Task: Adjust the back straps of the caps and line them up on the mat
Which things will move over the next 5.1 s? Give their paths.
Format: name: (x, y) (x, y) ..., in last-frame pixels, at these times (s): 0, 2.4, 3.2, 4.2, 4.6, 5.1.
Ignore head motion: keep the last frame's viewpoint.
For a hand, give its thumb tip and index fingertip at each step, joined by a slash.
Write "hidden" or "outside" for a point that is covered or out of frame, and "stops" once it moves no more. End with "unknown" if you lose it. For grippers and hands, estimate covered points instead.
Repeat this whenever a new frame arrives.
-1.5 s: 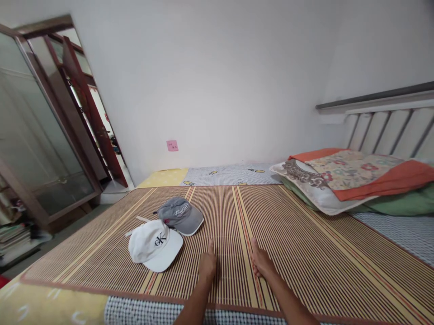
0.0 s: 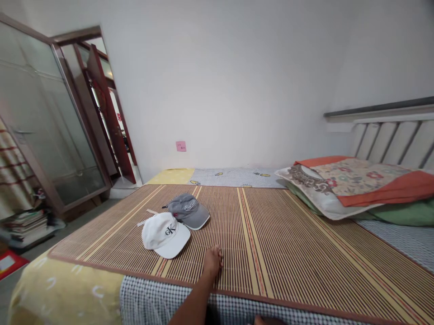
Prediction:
gray baseball cap with Always lettering: (188, 210) (188, 210) (235, 240) (247, 254) (247, 256) (242, 248)
left hand: (220, 243)/(223, 251) (200, 228)/(200, 225) (214, 222)/(220, 218) (227, 226)/(230, 225) (227, 229)/(229, 224) (221, 219)/(226, 212)

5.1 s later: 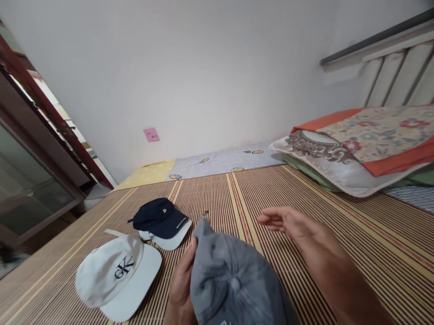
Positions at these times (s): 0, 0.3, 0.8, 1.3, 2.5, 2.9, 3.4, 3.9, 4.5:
gray baseball cap with Always lettering: (236, 284) (227, 284) (231, 273) (247, 288) (237, 297) (233, 298) (235, 300) (234, 301) (238, 302)
left hand: (196, 241)/(203, 227) (190, 243)/(194, 229) (184, 250)/(189, 237) (213, 261)/(214, 268) (213, 269)/(214, 269) (207, 268)/(210, 266) (211, 264)/(214, 265) (210, 265)/(214, 267) (216, 260)/(219, 265)
right hand: (285, 215)/(263, 215) (241, 239)/(229, 254) (259, 233)/(256, 225) (255, 252)/(257, 258) (226, 253)/(236, 270) (224, 259)/(237, 274) (224, 266)/(238, 278) (226, 269)/(234, 278) (224, 258)/(237, 273)

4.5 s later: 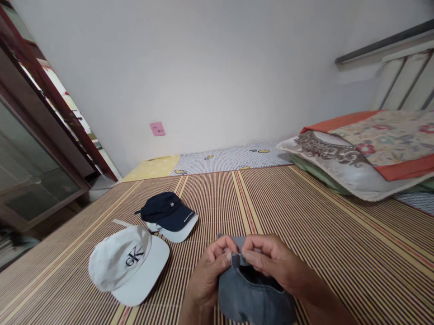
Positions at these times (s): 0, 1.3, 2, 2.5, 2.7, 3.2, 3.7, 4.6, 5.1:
gray baseball cap with Always lettering: (254, 292) (253, 288) (254, 293) (259, 298) (260, 299) (259, 299) (258, 297) stops
left hand: (232, 253)/(232, 257) (232, 245)/(232, 247) (235, 251)/(237, 256) (246, 254)/(248, 257) (254, 261)/(252, 266) (251, 257)/(252, 261) (250, 248)/(248, 256) (248, 242)/(247, 252) (245, 241)/(246, 253)
right hand: (240, 251)/(251, 266) (241, 249)/(245, 256) (242, 248)/(247, 258) (245, 250)/(244, 255) (248, 246)/(248, 253) (250, 243)/(249, 248) (249, 247)/(247, 253) (253, 248)/(245, 251) (253, 248)/(239, 249)

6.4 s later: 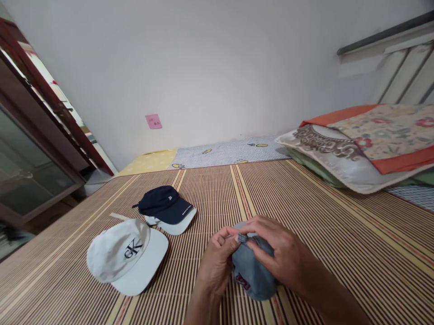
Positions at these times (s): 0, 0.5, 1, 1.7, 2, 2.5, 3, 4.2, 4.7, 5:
gray baseball cap with Always lettering: (254, 269) (248, 271) (244, 269) (254, 278) (257, 273) (260, 273) (259, 272) (259, 272) (245, 271) (246, 268)
left hand: (242, 236)/(240, 237) (240, 230)/(236, 236) (239, 231)/(234, 236) (236, 235)/(236, 240) (233, 236)/(236, 240) (246, 254)/(236, 243) (245, 252)/(235, 242) (243, 245)/(238, 249) (225, 247)/(225, 255) (222, 245)/(220, 256)
right hand: (252, 239)/(242, 239) (246, 234)/(243, 240) (245, 237)/(239, 242) (242, 235)/(237, 245) (250, 231)/(247, 236) (249, 243)/(238, 238) (255, 249)/(246, 243) (256, 251)/(247, 244) (255, 245)/(248, 244) (259, 233)/(252, 232)

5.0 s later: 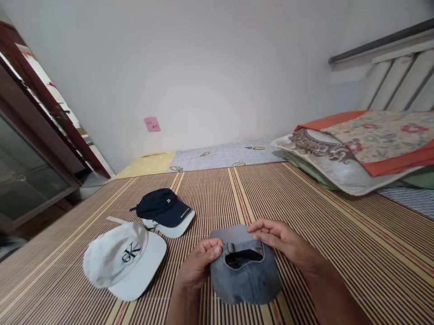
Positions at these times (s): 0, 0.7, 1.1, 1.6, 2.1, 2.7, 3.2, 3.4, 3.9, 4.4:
gray baseball cap with Always lettering: (244, 269) (243, 268) (240, 269) (236, 274) (243, 267) (250, 267) (250, 267) (252, 266) stops
left hand: (220, 247)/(218, 258) (216, 251)/(213, 261) (205, 247)/(205, 256) (194, 248)/(196, 253) (207, 229)/(215, 232) (219, 232)/(229, 235) (217, 228)/(232, 229) (219, 230)/(231, 230) (221, 231)/(230, 232) (217, 228)/(223, 236)
right hand: (256, 234)/(249, 234) (262, 239)/(263, 247) (265, 243)/(260, 249) (262, 257)/(262, 272) unknown

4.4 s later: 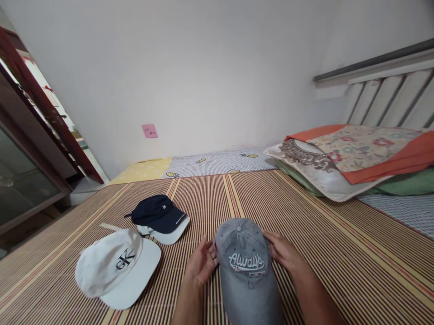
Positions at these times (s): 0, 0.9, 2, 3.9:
gray baseball cap with Always lettering: (245, 269) (246, 267) (245, 240) (264, 184)
left hand: (211, 234)/(217, 241) (216, 285)/(220, 285) (233, 255)/(230, 255) (253, 236)/(252, 241)
right hand: (257, 230)/(257, 234) (272, 220)/(273, 221) (277, 218)/(277, 220) (286, 229)/(289, 238)

